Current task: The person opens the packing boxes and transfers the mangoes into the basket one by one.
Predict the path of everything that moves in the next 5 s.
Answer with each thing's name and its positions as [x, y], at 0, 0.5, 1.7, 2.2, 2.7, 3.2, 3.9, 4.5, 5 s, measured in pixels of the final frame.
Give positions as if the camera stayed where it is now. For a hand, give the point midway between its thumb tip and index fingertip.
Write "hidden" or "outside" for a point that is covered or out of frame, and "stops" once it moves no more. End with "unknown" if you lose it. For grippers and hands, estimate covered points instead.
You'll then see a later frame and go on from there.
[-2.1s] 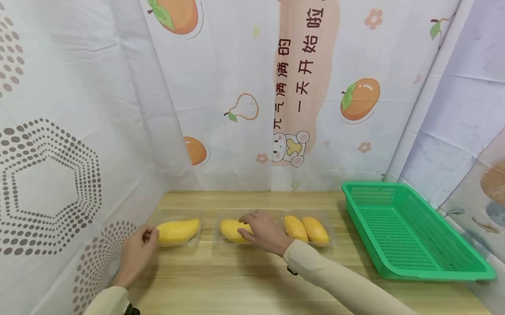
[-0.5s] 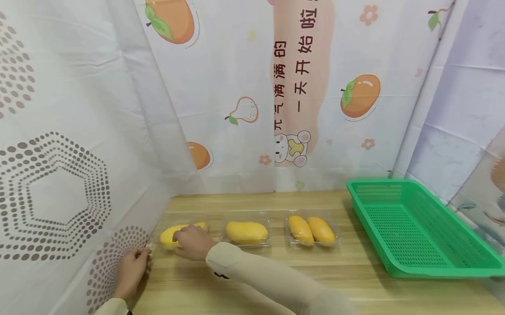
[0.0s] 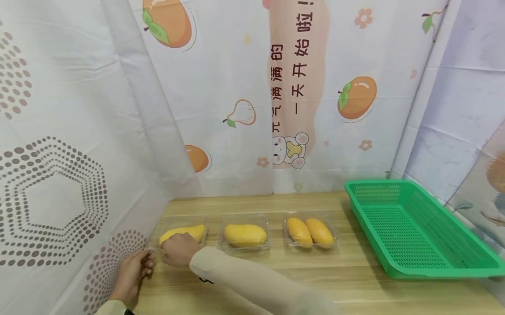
right hand: [159, 259] [159, 258] [146, 262] [145, 266] [146, 258] [146, 261] [167, 250] [183, 248] [183, 243]

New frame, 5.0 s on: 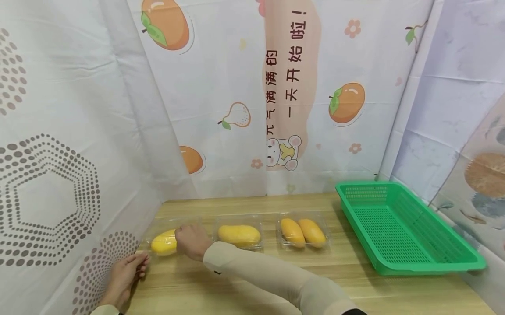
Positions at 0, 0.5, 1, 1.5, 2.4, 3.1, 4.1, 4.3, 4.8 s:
right hand: [177, 244] [177, 228] [177, 220] [185, 204] [196, 206] [202, 218] [201, 223] [199, 223] [177, 240]

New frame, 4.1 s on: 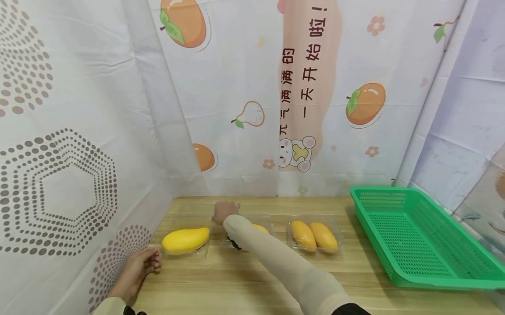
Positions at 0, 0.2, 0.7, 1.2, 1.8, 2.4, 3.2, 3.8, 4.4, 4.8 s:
yellow mango: [185, 240] [185, 240] [185, 240] [183, 240] [183, 240] [184, 238] [188, 227] [194, 222] [204, 218] [212, 214]
right hand: [212, 220] [209, 220] [188, 235] [184, 245] [184, 245] [185, 246] [189, 234] [196, 228] [207, 225] [215, 222]

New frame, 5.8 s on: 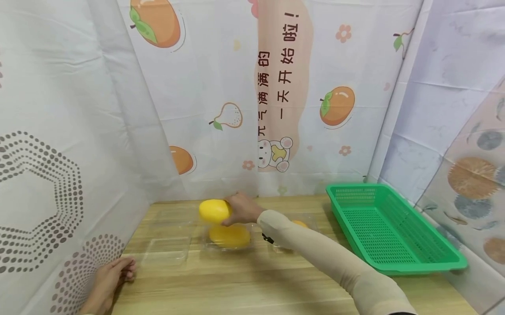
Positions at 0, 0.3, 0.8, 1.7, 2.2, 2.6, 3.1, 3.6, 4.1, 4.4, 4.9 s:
yellow mango: [217, 211] [224, 209] [231, 206] [249, 201] [262, 201] [274, 200] [290, 199] [305, 201] [318, 202] [328, 203] [344, 207]
right hand: [218, 216] [226, 215] [233, 212] [251, 207] [264, 208] [276, 208] [291, 207] [306, 209] [321, 208] [329, 210] [346, 215]

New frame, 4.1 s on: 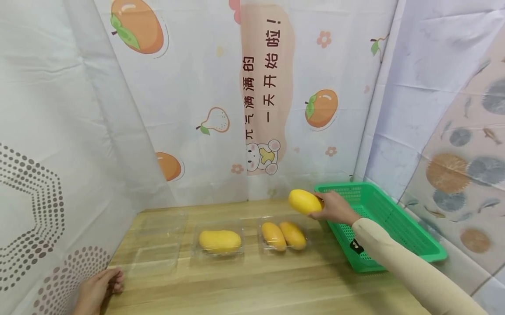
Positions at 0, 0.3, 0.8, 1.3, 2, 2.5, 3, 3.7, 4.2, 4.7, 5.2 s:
yellow mango: [306, 202] [315, 203] [331, 206] [346, 211] [360, 225] [363, 235] [364, 243] stops
clear plastic clamshell box: [156, 247] [157, 247] [155, 247] [156, 246] [156, 247] [156, 247] [157, 247] [157, 247] [155, 244] [154, 235] [154, 235]
left hand: [116, 274] [116, 274] [114, 273] [115, 273] [114, 274] [114, 273] [114, 275] [113, 274] [110, 273] [123, 277] [141, 275]
right hand: [309, 208] [318, 210] [333, 213] [350, 219] [364, 236] [369, 248] [367, 253] [366, 242] [346, 226] [323, 223] [304, 221]

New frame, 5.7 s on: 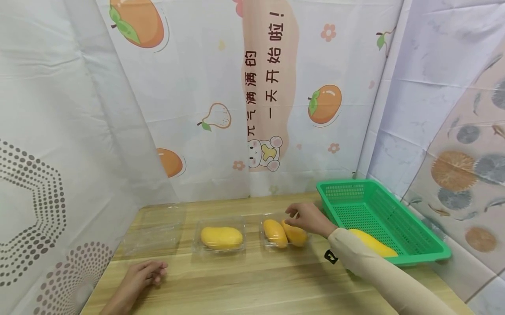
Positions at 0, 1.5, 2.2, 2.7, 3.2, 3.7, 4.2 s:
left hand: [159, 267] [181, 256] [188, 254] [191, 255] [192, 256] stops
right hand: [285, 221] [207, 247] [195, 250] [194, 254] stops

